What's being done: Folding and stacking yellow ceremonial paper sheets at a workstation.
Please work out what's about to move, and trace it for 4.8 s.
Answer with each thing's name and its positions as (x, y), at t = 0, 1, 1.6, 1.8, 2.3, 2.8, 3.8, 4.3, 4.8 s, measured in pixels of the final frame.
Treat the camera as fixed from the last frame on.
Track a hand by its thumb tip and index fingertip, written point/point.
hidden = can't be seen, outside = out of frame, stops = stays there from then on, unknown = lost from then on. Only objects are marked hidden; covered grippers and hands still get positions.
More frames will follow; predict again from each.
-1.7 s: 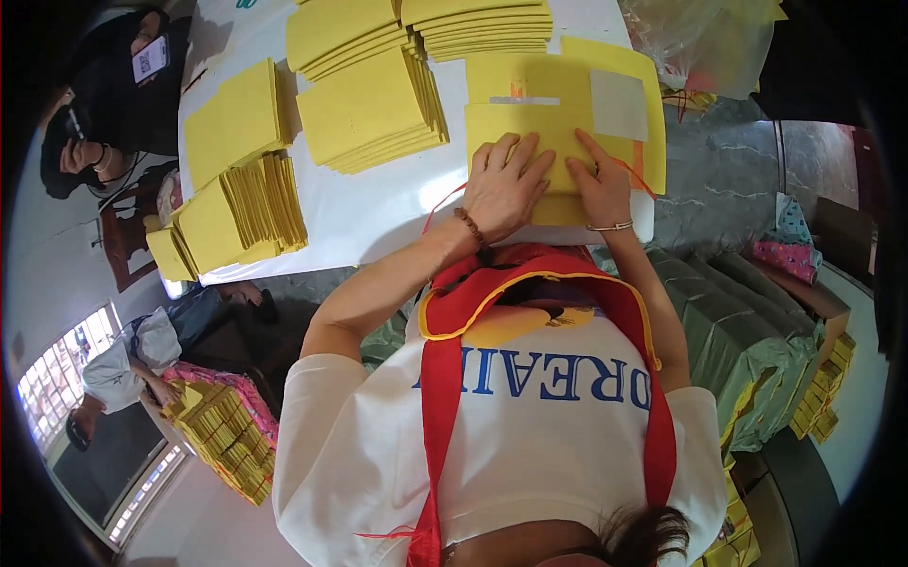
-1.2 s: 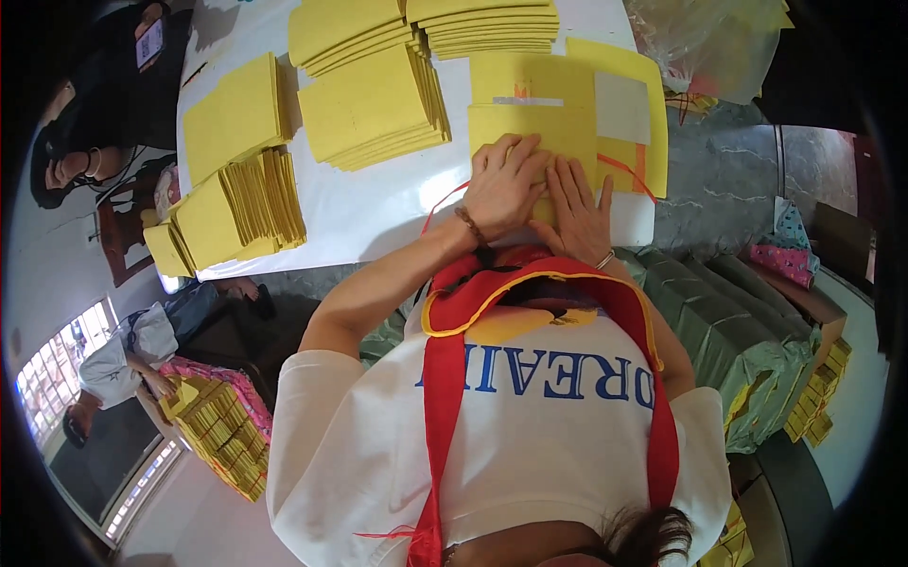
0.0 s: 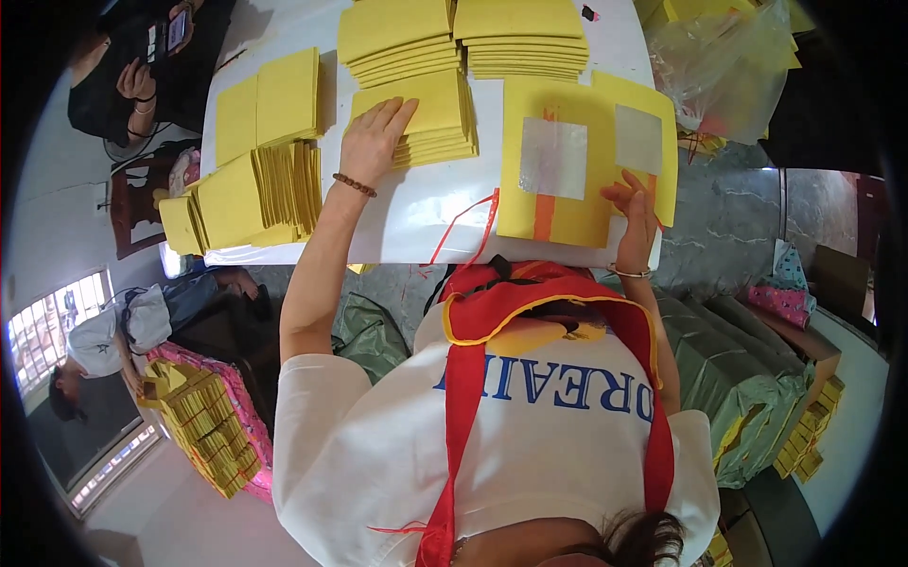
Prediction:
left hand: (393, 130)/(411, 101) (468, 163)/(477, 149) (522, 229)/(529, 219) (523, 217)/(525, 213) (520, 208)/(523, 204) (515, 187)/(523, 163) (511, 169)/(501, 174) (510, 159)/(499, 156) (553, 182)/(560, 152)
right hand: (640, 192)/(622, 172) (583, 213)/(584, 195) (601, 197)/(588, 195) (611, 193)/(589, 195) (616, 196)/(592, 194) (596, 197)/(595, 185) (592, 187)/(598, 168) (587, 177)/(600, 150) unknown

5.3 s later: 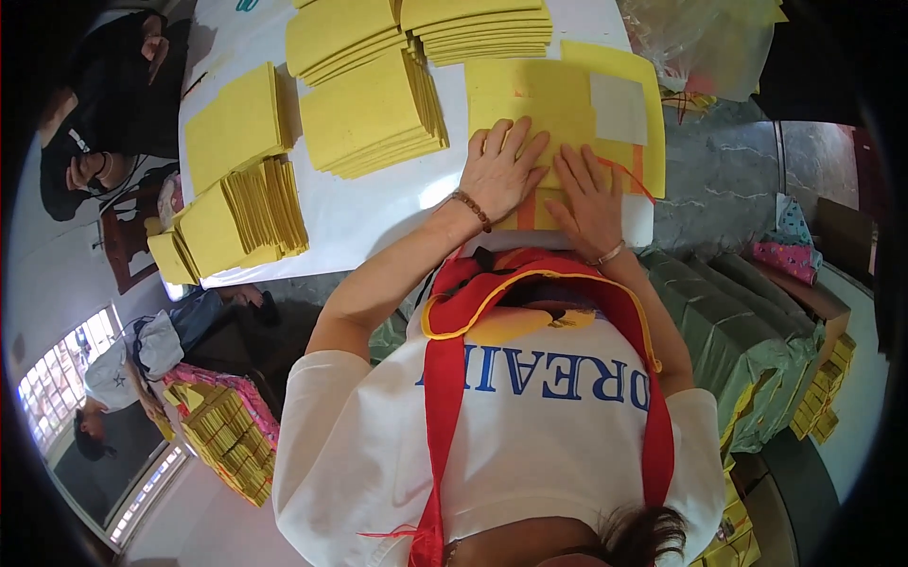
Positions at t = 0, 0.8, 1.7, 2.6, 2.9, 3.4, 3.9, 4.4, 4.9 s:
yellow ceremonial paper sheet: (533, 142) (518, 129) (367, 104) (353, 108) stops
yellow ceremonial paper sheet: hidden (528, 139) (528, 139) (528, 139) (528, 139) (530, 139) (530, 138) (530, 138) (537, 161)
left hand: (541, 172)/(544, 135) (470, 157)/(490, 111) (384, 146)/(366, 106) (415, 134)/(402, 103) (502, 216)/(514, 183) (509, 211)/(512, 201) (508, 198)/(507, 191) (507, 195)/(508, 189) (495, 194)/(507, 160)
right hand: (553, 194)/(564, 152) (630, 156)/(631, 119) (594, 160)/(576, 146) (571, 172)/(566, 152) (564, 169)/(561, 150) (599, 152)/(568, 147) (604, 151)/(568, 146) (603, 152)/(568, 144) (574, 177)/(569, 157)

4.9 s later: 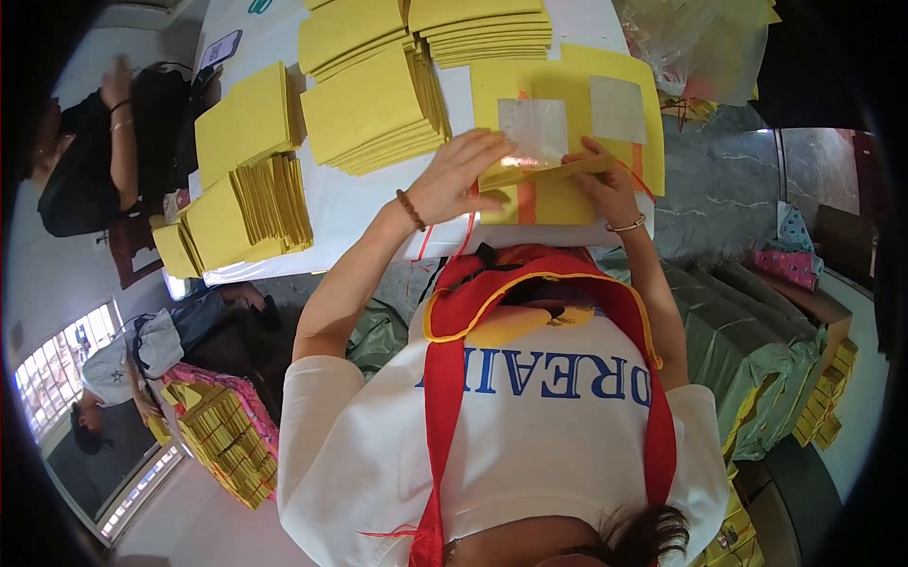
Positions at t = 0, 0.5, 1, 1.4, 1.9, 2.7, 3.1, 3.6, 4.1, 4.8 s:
yellow ceremonial paper sheet: (539, 160) (533, 174) (533, 152) (533, 151) (534, 151) (532, 148) (524, 142) (367, 103) (368, 105) hidden
left hand: (498, 193)/(510, 159) (490, 217)/(503, 200) (491, 174)/(486, 154) (490, 168)/(468, 133) (532, 204)/(539, 157) (534, 197)/(550, 161) (509, 170)/(530, 129) (362, 130)/(368, 103) (391, 145)/(375, 108) (381, 135)/(369, 105)
right hand: (576, 178)/(571, 158) (577, 220)/(571, 201) (567, 175)/(579, 139) (567, 165)/(576, 138) (566, 164)/(576, 137) (562, 189)/(560, 153) (670, 173)/(651, 133) (586, 151)/(564, 129) (487, 177)/(475, 159) (427, 186)/(434, 148)

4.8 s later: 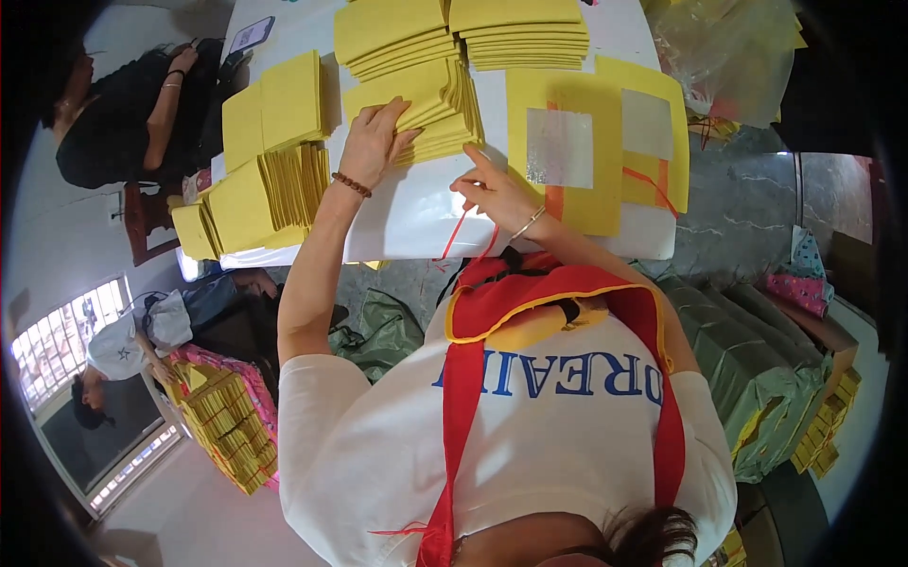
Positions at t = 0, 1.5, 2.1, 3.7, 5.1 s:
stack of folded yellow papers: (414, 112) (421, 108) (428, 109) (408, 113) (389, 128)
left hand: (413, 132)/(404, 102) (412, 134)/(398, 102) (406, 128)/(392, 98) (396, 126)/(379, 121) (411, 184)/(396, 148)
right hand: (457, 187)/(465, 150) (436, 185)/(450, 138) (435, 188)/(460, 154) (446, 119)/(453, 104) (440, 155)/(456, 80)

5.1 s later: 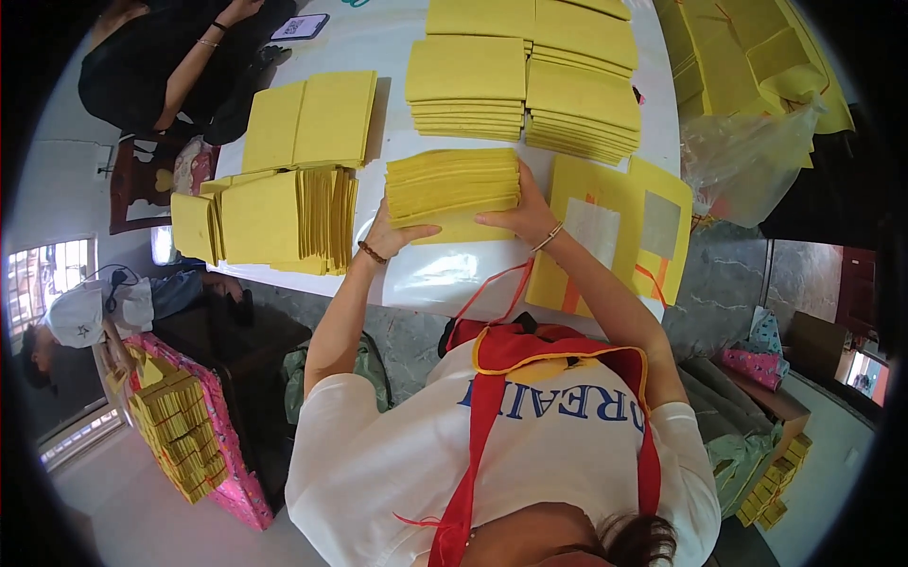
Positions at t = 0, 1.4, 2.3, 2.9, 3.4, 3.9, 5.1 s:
stack of folded yellow papers: (453, 189) (455, 185) (559, 98) outside outside outside hidden
left hand: (438, 238)/(425, 196) (452, 241)/(416, 176) (525, 127)/(504, 76) (472, 252)/(480, 230) (472, 253)/(481, 234) (473, 252)/(482, 234) (540, 272)/(528, 232)
right hand: (477, 220)/(505, 148) (462, 235)/(487, 149) (599, 127)/(604, 85) outside outside outside (619, 268)/(627, 247)

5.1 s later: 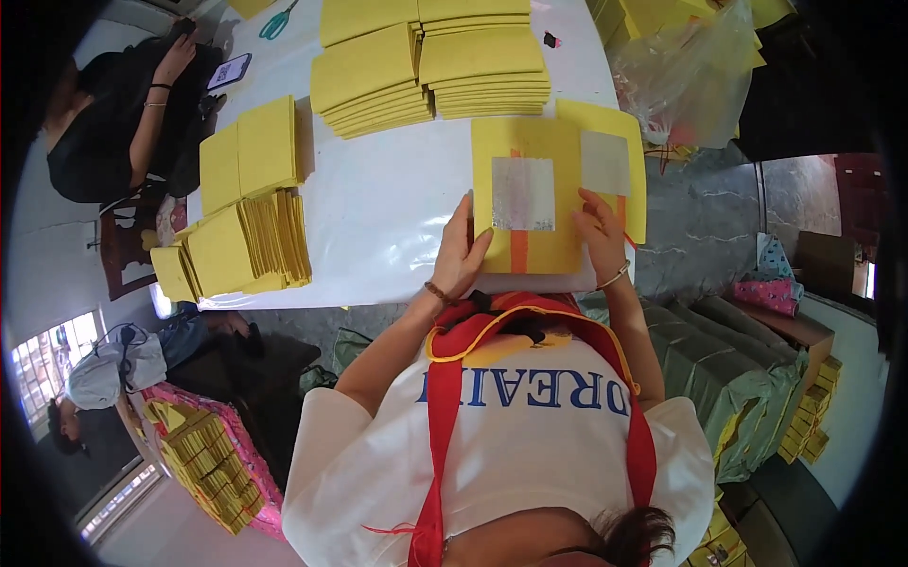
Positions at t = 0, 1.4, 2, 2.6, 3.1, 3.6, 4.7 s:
left hand: (488, 237)/(469, 201) (495, 272)/(509, 243) (498, 268)/(509, 249) (500, 242)/(498, 237) (497, 238)/(498, 236) (480, 236)/(494, 224) (492, 232)/(489, 219)
right hand: (572, 215)/(578, 192) (571, 230)/(560, 218) (570, 237)/(561, 222) (562, 248)/(563, 225) (561, 243)/(563, 222) (567, 242)/(565, 226) (561, 236)/(565, 215)

